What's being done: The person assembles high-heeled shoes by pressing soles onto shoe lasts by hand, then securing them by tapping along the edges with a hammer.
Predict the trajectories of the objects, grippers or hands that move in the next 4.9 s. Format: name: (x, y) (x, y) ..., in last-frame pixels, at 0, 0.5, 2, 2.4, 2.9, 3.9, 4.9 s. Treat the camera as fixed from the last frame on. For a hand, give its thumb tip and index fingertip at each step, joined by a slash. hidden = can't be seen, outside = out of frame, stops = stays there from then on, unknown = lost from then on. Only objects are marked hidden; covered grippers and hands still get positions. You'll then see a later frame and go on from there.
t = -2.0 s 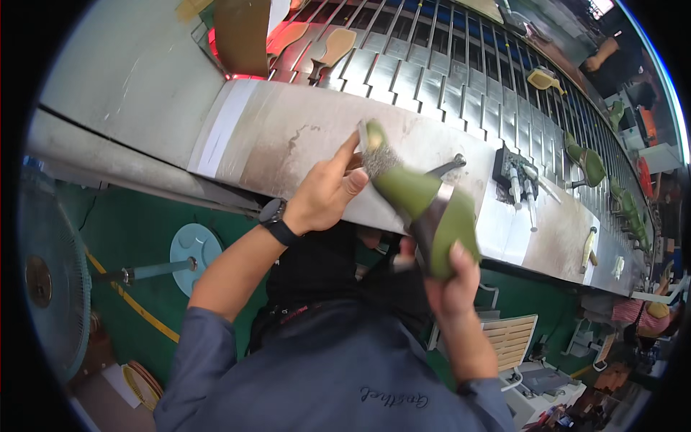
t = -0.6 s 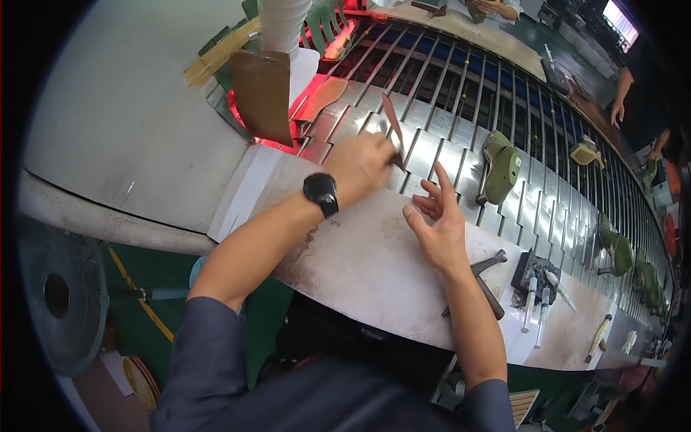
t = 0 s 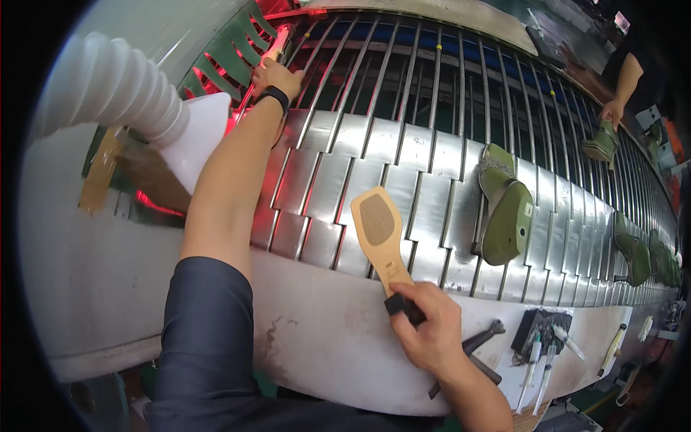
tan sole with heel: (383, 243) (377, 258) outside outside hidden hidden outside
green shoe last with silver sandal upper: (275, 51) (270, 63) (209, 379) outside hidden hidden outside
left hand: (301, 70)/(264, 59) (285, 80)/(244, 71) (151, 370)/(147, 334) outside outside outside outside
right hand: (398, 307)/(398, 284) (394, 297)/(398, 276) outside/(416, 422) outside outside outside outside

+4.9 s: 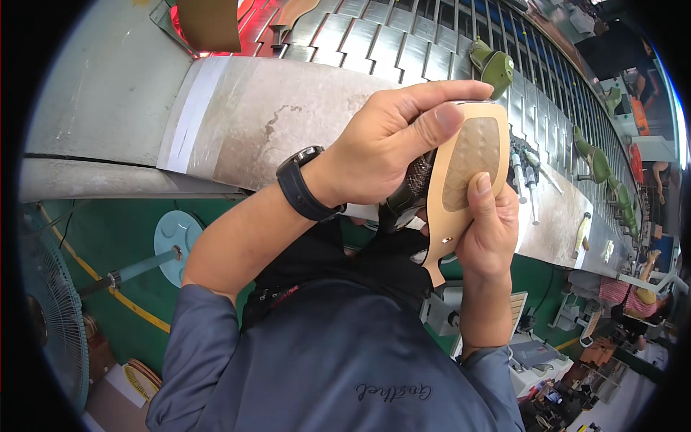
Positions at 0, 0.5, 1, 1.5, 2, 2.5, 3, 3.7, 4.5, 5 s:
tan sole with heel: (462, 184) (421, 220) (349, 239) (321, 224) (414, 207) (344, 210) (340, 212) (336, 209) (367, 186) (370, 185)
green shoe last with silver sandal upper: (419, 178) (404, 160) (344, 190) (338, 175) (398, 178) (324, 195) (321, 191) (317, 192) (346, 167) (345, 170)
left hand: (462, 114)/(480, 89) (405, 169)/(435, 131) (352, 174)/(331, 157) (334, 163)/(320, 136) (326, 89)/(368, 107) (335, 88)/(361, 125) (319, 86)/(371, 124) (321, 93)/(374, 127) (398, 86)/(392, 95) (390, 77)/(391, 95)
right hand: (483, 170)/(449, 161) (449, 215)/(416, 213) (344, 256)/(359, 260) (338, 234)/(364, 246) (490, 161)/(471, 145) (373, 214)/(390, 165) (378, 185)/(369, 161) (368, 166)/(359, 145) (374, 120)/(379, 119) (365, 126)/(374, 128)

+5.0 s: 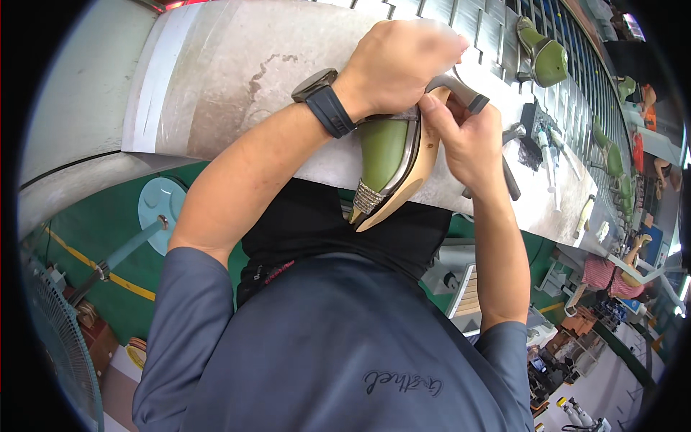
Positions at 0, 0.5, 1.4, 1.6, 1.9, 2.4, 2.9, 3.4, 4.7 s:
tan sole with heel: (417, 167) (412, 169) (387, 142) (386, 143) (384, 151) (394, 158) (438, 126) (435, 138) (429, 146)
green shoe last with silver sandal upper: (385, 146) (381, 141) (379, 114) (379, 107) (372, 106) (393, 110) (411, 121) (407, 129) (413, 129)
dark cobbler's hammer: (509, 151) (509, 151) (509, 151) (509, 151) (509, 151) (509, 151) (485, 161) (548, 155) (505, 172)
left hand: (461, 41)/(448, 59) (448, 38)/(436, 48) (374, 160)/(389, 106) (376, 160)/(389, 108) (380, 166)/(390, 114) (389, 183)/(393, 116) (410, 145)/(442, 72) (397, 155)/(445, 86) (399, 153)/(450, 86)
right hand: (418, 95)/(421, 95) (411, 91)/(423, 79) (395, 138)/(400, 88) (401, 137)/(399, 91) (404, 133)/(401, 97) (413, 134)/(428, 71) (486, 169)/(490, 133) (517, 131)/(515, 111) (465, 161)/(481, 137)

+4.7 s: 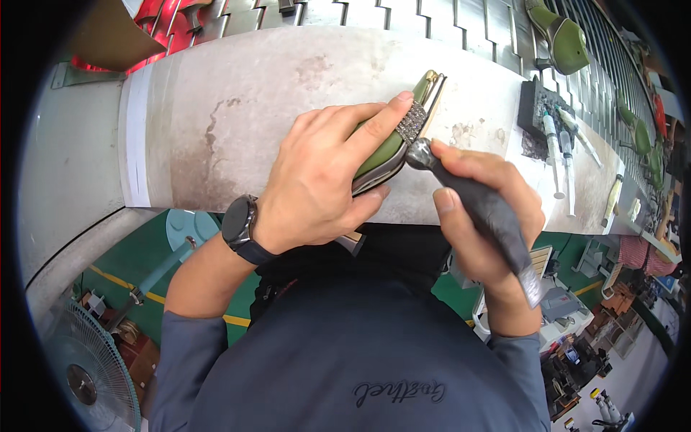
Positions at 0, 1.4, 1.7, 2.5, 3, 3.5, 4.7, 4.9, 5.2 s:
tan sole with heel: (397, 171) (380, 177) (412, 154) (369, 136) (466, 185) (355, 211) (364, 168) stops
green shoe last with silver sandal upper: (376, 153) (364, 145) (389, 138) (273, 125) (343, 174) (298, 236) (319, 153) stops
dark cobbler's hammer: (480, 205) (387, 261) (509, 213) (510, 168) outside outside (418, 264) (423, 252) (409, 283)
left hand: (369, 179)/(408, 94) (356, 166)/(360, 106) (421, 165)/(400, 72) (416, 177)/outside (468, 195)/(513, 100) (425, 303)/(379, 320) (355, 216)/(346, 201) (354, 214)/(350, 202) unknown
right hand: (437, 187)/(452, 157) (370, 237)/(371, 210) (482, 184)/(490, 149) (477, 118)/(471, 112) (503, 346)/(554, 324) (429, 381)/(442, 362) (393, 260)/(393, 239) (406, 244)/(405, 221) (392, 262)/(384, 246)

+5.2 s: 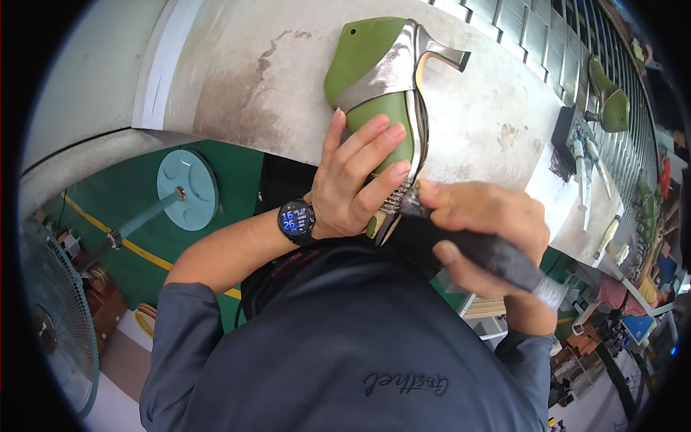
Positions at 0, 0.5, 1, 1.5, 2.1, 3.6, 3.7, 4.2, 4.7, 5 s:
tan sole with heel: (425, 134) (427, 139) (428, 126) (434, 143) (440, 137) (440, 135) (441, 137) (448, 136) (452, 133) (353, 113)
green shoe last with silver sandal upper: (381, 108) (383, 111) (381, 107) (391, 124) (396, 121) (400, 101) (399, 104) (406, 108) (414, 100) (387, 61)
dark cobbler's hammer: (483, 248) (442, 311) (509, 172) (510, 127) (511, 119) (553, 255) (507, 203) (520, 126) (534, 145) (526, 149)
right hand: (439, 234)/(443, 212) (400, 303)/(406, 279) (480, 165)/(473, 143) (477, 121)/(474, 101) (477, 103)/(476, 86) (518, 249)/(526, 203) (483, 192)/(480, 170) (485, 111)/(482, 97) (510, 122)/(513, 99) (526, 155)/(495, 119)

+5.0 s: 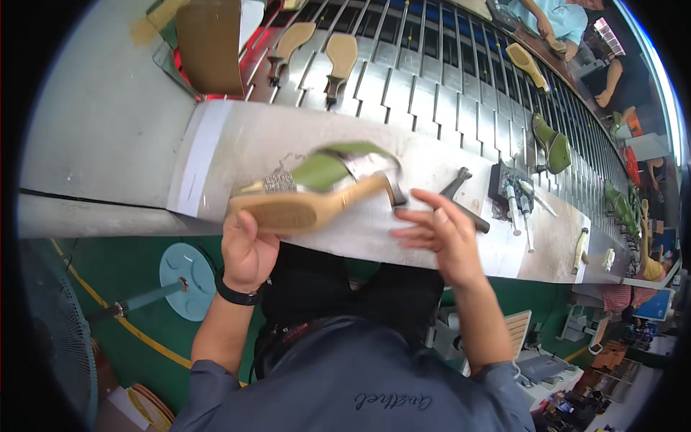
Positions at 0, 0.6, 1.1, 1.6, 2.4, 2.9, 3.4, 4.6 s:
green shoe last with silver sandal upper: (324, 173) (466, 93) (474, 96) stops
tan sole with heel: (339, 62) (339, 62) (346, 58) (422, 85) (432, 90) (436, 116) (401, 136) (413, 281)
green shoe last with silver sandal upper: hidden outside outside outside outside (291, 170) (285, 183) (331, 225)
left hand: (236, 216)/(263, 185) (313, 194)/(307, 177) (343, 91)/(331, 67) (381, 38)/(368, 45) (290, 10)/outside (266, 223)/(244, 168) (242, 212)/(228, 187) (336, 140)/(353, 93)
right hand: (434, 209)/(413, 192) (469, 89)/(475, 96) (398, 125)/(400, 113) (436, 111)/(425, 109) (419, 114)/(429, 105) (407, 145)/(418, 128) (386, 140)/(377, 160) (412, 289)/(403, 277)

